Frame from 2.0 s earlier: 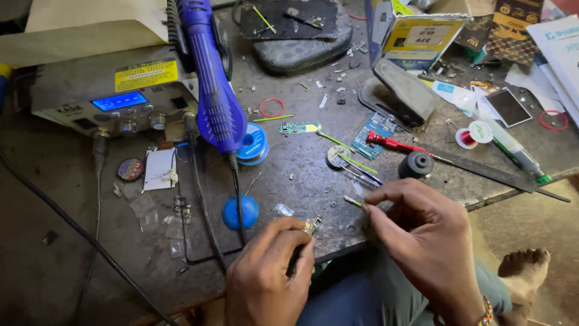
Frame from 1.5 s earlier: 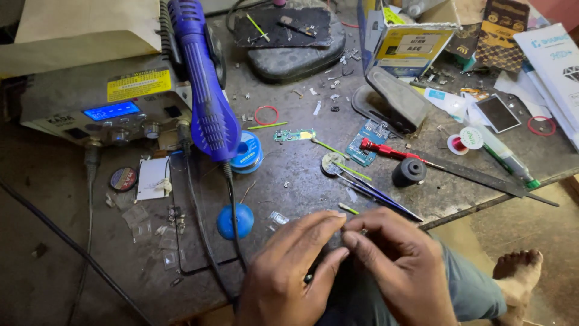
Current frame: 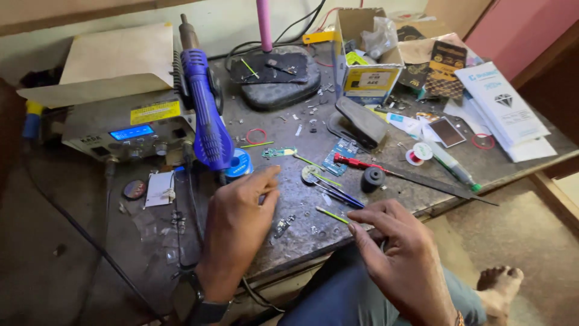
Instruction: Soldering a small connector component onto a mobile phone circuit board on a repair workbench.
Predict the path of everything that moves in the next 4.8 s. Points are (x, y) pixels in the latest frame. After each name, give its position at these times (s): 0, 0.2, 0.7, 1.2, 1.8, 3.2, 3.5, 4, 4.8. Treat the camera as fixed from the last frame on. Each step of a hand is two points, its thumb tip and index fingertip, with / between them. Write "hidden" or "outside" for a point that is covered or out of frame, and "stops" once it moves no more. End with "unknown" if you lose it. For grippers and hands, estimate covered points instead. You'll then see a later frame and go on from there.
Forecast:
blue desoldering wick spool: (233, 223) (233, 223) (233, 223) (233, 223) hidden (263, 277) (262, 282) (273, 288) (278, 299)
left hand: (275, 189)/(278, 168) (275, 193)/(274, 171) (256, 175)/(244, 166) (196, 200)/(196, 181) (248, 198)/(240, 203) (282, 267)/(260, 226) (279, 279)/(261, 258) (282, 275)/(267, 267) (302, 282)/(299, 274)
right hand: (355, 228)/(353, 214) (371, 229)/(367, 214) (410, 231)/(410, 214) (393, 225)/(394, 220) (398, 252)/(391, 229) (340, 206)/(350, 206) (336, 196)/(342, 193) (332, 197)/(343, 197) (343, 293)/(343, 273)

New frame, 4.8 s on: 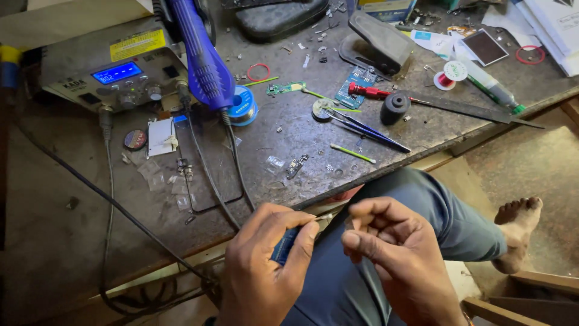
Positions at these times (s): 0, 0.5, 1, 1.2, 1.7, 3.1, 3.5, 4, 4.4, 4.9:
blue desoldering wick spool: (285, 245) (290, 248) (289, 246) (291, 233) (322, 209) hidden hidden hidden hidden hidden
small flat metal blade: hidden (344, 218) (341, 215) (347, 201) (349, 187) (336, 176) stops
left hand: (309, 227)/(306, 219) (321, 235)/(316, 230) (314, 230)/(305, 231) (310, 214)/(307, 210) (336, 195)/(331, 184) (338, 195)/(333, 182) (337, 200)/(334, 182) (335, 195)/(329, 188) stops
right hand: (356, 237)/(355, 217) (346, 227)/(344, 217) (349, 223)/(343, 219) (353, 211)/(345, 202) (357, 196)/(359, 189) (347, 185)/(347, 176) stops

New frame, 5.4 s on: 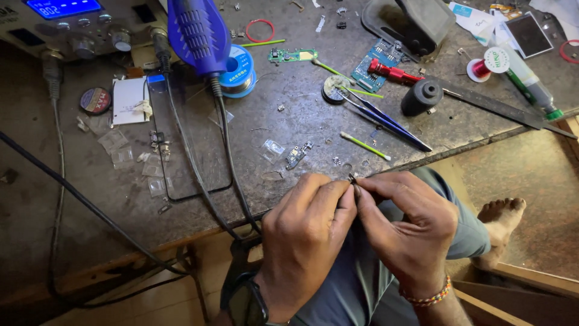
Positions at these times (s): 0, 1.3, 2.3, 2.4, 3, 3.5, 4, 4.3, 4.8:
blue desoldering wick spool: hidden (319, 226) (345, 262) (346, 263) (358, 278) (361, 279) (354, 268) (357, 276) (361, 282)
small flat metal blade: (352, 179) hidden (396, 144) stops
left hand: (351, 195)/(345, 187) (346, 212)/(334, 192) (394, 262)/(387, 258) (392, 261)/(388, 263) (397, 275)/(392, 279) (397, 274)/(393, 275) (396, 271)/(394, 262) (400, 280)/(395, 270) (400, 284)/(387, 275)
right hand: (365, 189)/(365, 181) (401, 159)/(396, 145) (426, 238)/(407, 245) (427, 242)/(405, 249) (426, 254)/(404, 251) (409, 243)/(395, 250) (426, 255)/(417, 263) (420, 256)/(411, 261) (405, 262)/(402, 261)

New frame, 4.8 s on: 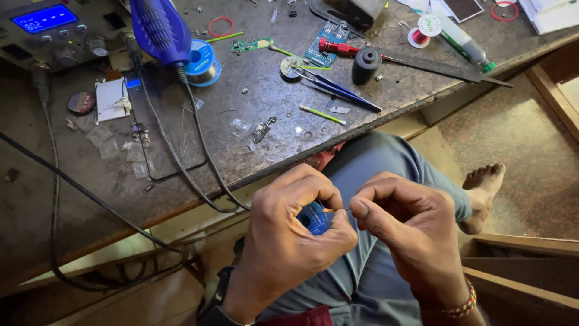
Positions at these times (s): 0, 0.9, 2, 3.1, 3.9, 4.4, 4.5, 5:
blue desoldering wick spool: (311, 218) (314, 222) (314, 218) (326, 232) (333, 236) (325, 227) (322, 226) (297, 216)
left hand: (344, 216)/(332, 209) (343, 212)/(331, 207) (344, 216)/(339, 209) (363, 233)/(344, 209) (373, 238)/(360, 229) (353, 219)/(349, 217) (350, 217)/(347, 215) (330, 209)/(319, 202)
right hand: (357, 206)/(357, 206) (361, 217)/(361, 217) (359, 228)/(361, 218) (407, 208)/(408, 192) (395, 237)/(386, 233) (387, 225)/(378, 218) (368, 224)/(359, 213) (333, 201)/(332, 201)

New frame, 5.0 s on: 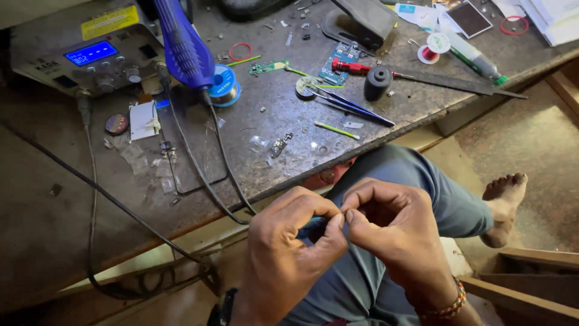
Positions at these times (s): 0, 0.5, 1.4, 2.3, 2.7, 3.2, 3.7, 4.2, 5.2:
blue desoldering wick spool: (313, 228) (272, 190) hidden hidden (158, 65) outside outside outside hidden
yellow and blue soldering iron: hidden outside outside outside outside outside outside outside (422, 184)
left hand: (344, 222)/(333, 215) (301, 179)/(297, 183) (307, 66)/(298, 67) (303, 76)/(302, 72) (191, 67)/(176, 43) outside outside outside (270, 135)/(270, 128)
right hand: (348, 214)/(346, 214) (389, 187)/(381, 184) (383, 195)/(377, 187) (382, 199)/(376, 190) (358, 187)/(355, 178) (66, 193)/(48, 164) outside/(1, 61) outside (412, 177)/(411, 163)

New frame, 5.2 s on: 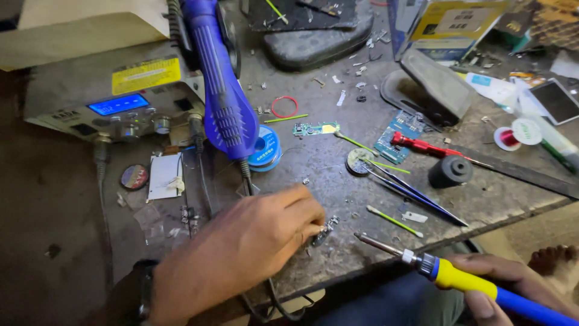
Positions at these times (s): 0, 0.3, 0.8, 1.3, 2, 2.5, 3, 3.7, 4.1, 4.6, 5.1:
yellow and blue soldering iron: (479, 286) (475, 283) (463, 273) (459, 280) (454, 278) (459, 278) (455, 276) (474, 283) (516, 300) (472, 294) (465, 287)
left hand: (316, 237)/(315, 225) (319, 230)/(316, 220) (314, 226)/(317, 218) (308, 227)/(310, 222) (304, 224)/(311, 217) (303, 225)/(310, 216) (305, 225)/(314, 215) (308, 227)/(313, 216) (303, 230)/(311, 222) (299, 230)/(311, 220) (304, 228)/(311, 219)
right hand: (471, 281)/(469, 261) (468, 274)/(471, 259) (452, 265)/(457, 253) (442, 275)/(454, 257) (436, 267)/(440, 251) (462, 282)/(447, 249) (447, 270)/(445, 242) (483, 278)/(456, 254) (514, 261)/(502, 259) (473, 308)/(449, 280) (451, 290)/(445, 262)

